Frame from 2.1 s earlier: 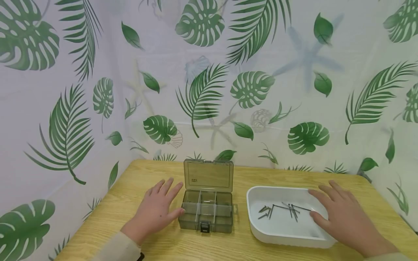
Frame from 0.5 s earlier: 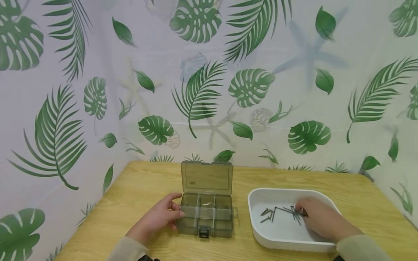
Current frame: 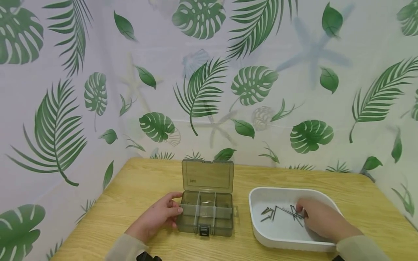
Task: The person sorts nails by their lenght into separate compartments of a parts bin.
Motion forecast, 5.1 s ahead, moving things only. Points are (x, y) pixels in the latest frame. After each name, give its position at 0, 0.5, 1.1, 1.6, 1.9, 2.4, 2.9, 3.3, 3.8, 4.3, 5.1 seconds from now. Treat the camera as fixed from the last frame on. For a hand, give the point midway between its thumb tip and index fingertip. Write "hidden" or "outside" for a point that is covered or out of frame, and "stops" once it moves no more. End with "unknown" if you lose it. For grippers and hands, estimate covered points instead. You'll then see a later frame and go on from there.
long steel nail: (301, 215) (302, 212) (268, 204) (239, 205) (228, 208) (220, 222) stops
right hand: (300, 208) (298, 206) (266, 198) (240, 199) (229, 202) (232, 202) (251, 198) (278, 200) (281, 204) (284, 212) (286, 209)

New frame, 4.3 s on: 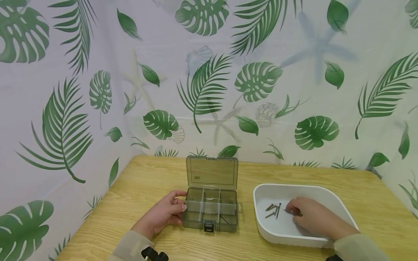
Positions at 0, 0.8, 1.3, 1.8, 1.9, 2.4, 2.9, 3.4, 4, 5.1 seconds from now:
long steel nail: (289, 212) (291, 211) (274, 203) (255, 203) (250, 203) (233, 200) (230, 221) stops
right hand: (289, 209) (291, 206) (274, 199) (255, 197) (251, 197) (236, 196) (233, 196) (243, 193) (274, 192) (296, 208)

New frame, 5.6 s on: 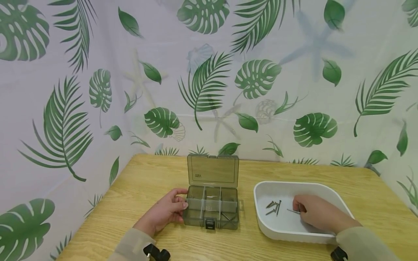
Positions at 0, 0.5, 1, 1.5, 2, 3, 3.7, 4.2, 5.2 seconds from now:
long steel nail: (294, 212) (293, 202) (274, 191) (255, 191) (231, 198) (228, 217) stops
right hand: (298, 206) (290, 197) (272, 189) (255, 188) (235, 193) (246, 187) (286, 188) (298, 192) (301, 200)

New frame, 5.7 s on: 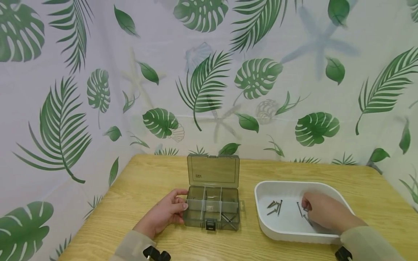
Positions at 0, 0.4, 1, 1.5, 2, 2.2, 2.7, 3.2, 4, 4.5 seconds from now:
medium steel nail: (306, 209) (306, 208) (302, 200) (279, 194) (253, 192) (244, 191) (232, 186) (230, 206) stops
right hand: (306, 204) (304, 202) (297, 195) (276, 189) (253, 187) (245, 186) (235, 182) (234, 181) (266, 183) (294, 192)

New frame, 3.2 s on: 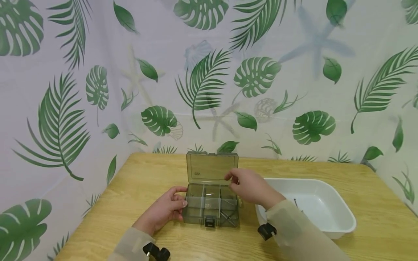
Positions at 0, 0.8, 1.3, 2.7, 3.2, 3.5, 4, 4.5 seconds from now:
medium steel nail: (296, 203) (296, 203) (296, 203) (284, 210) (283, 200) (275, 197) (253, 192) (235, 186)
right hand: (233, 178) (265, 180) (291, 189) (289, 205) (279, 192) (273, 191) (253, 187) (236, 182)

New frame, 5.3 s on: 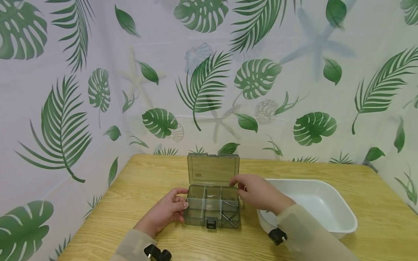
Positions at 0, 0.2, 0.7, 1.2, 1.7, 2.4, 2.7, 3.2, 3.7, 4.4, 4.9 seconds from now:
dark steel nail: (278, 206) (278, 206) (278, 206) (278, 206) (278, 206) (288, 211) (290, 215) (289, 213) (285, 201) (267, 198) (245, 199)
right hand: (238, 183) (244, 182) (262, 189) (279, 195) (281, 199) (291, 205) (292, 207) (293, 206) (285, 196) (266, 191) (248, 193)

